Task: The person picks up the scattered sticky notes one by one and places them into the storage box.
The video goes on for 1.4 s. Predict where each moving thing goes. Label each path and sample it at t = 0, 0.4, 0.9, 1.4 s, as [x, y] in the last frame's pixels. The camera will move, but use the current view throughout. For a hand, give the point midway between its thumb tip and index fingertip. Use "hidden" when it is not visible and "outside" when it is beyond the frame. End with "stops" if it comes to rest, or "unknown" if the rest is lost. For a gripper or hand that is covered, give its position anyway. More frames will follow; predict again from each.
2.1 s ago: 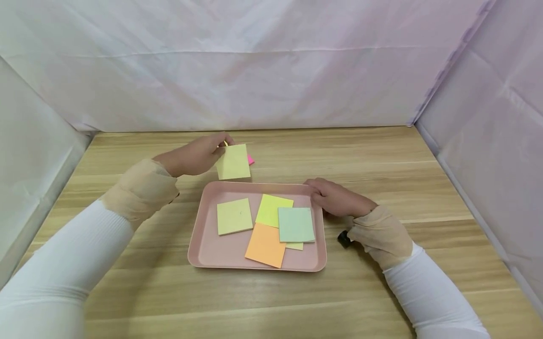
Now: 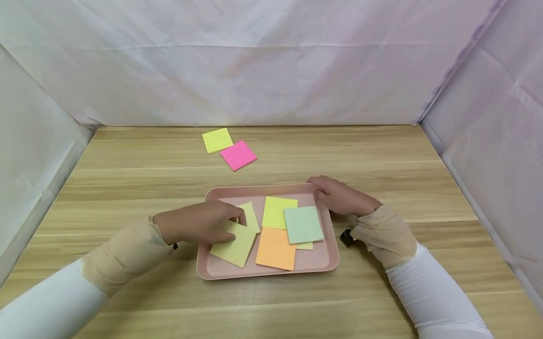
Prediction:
left hand: [236, 234] [239, 239] [243, 209] [234, 169]

